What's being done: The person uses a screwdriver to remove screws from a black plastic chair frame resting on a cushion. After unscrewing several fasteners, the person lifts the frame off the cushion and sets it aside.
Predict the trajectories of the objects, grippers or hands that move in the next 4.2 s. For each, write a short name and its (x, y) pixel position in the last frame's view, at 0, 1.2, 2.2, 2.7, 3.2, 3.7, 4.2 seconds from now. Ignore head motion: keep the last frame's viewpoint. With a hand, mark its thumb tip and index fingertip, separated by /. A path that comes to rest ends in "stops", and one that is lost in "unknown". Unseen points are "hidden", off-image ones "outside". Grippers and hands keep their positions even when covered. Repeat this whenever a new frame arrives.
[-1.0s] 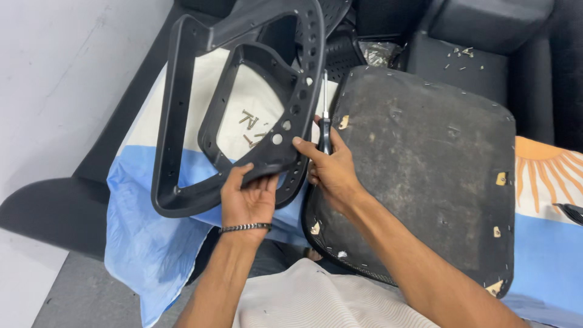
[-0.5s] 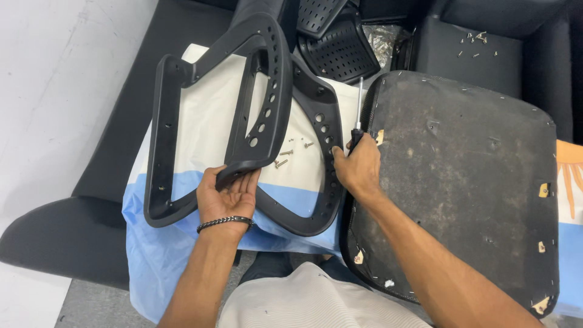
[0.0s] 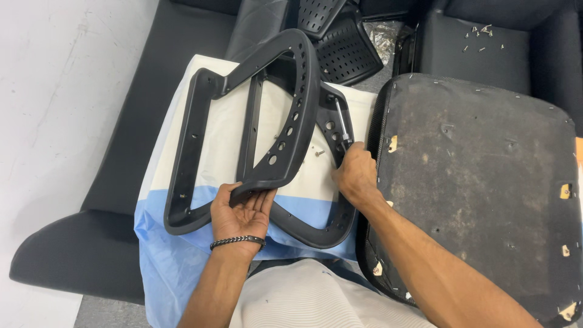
black plastic armrest frame with wide padded edge: (299, 117) (298, 118) (276, 126) (285, 133) (279, 131) (291, 128) (291, 128)
black plastic armrest frame with round holes: (333, 135) (330, 140) (460, 163) (481, 182) (490, 184) (480, 186) (492, 185)
black-handled screwdriver: (345, 137) (354, 145) (485, 180) (505, 208) (504, 193) (494, 196) (425, 198)
left hand: (237, 182)/(254, 183) (227, 179)/(248, 177) (210, 183)/(228, 177) (215, 186)/(228, 181) (214, 190)/(223, 196) (298, 184)/(291, 177) (281, 183)/(273, 171)
right hand: (338, 171)/(354, 157) (322, 182)/(352, 169) (433, 214)/(460, 208) (456, 237)/(475, 229) (488, 243)/(509, 222) (505, 218)/(519, 224) (440, 220)/(451, 217)

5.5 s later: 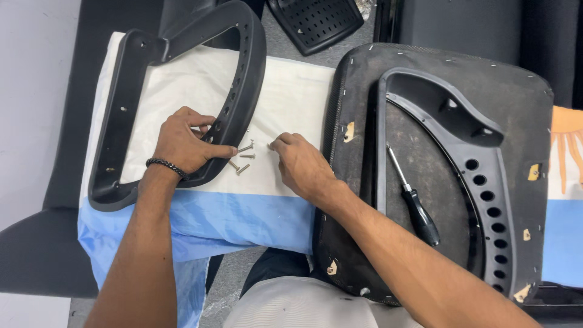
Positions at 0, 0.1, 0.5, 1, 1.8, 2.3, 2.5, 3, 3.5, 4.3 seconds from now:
black plastic armrest frame with wide padded edge: (242, 87) (241, 86) (243, 80) (243, 74) (236, 78) (237, 79) (239, 80) (240, 83) (240, 92) (234, 74)
left hand: (235, 157)/(216, 129) (234, 158)/(216, 130) (234, 157)/(214, 129) (225, 150)/(206, 122) (226, 152)/(207, 126) (232, 152)/(212, 125) (235, 154)/(217, 130) (237, 155)/(218, 132) (237, 157)/(215, 132) (216, 146)/(202, 118)
right hand: (285, 160)/(274, 147) (278, 150)/(266, 136) (267, 151)/(242, 137) (261, 130)/(252, 120) (267, 139)/(263, 139) (258, 143)/(245, 143) (249, 145)/(238, 144) (265, 148)/(255, 145) (261, 137)/(256, 142) (255, 165)/(251, 163)

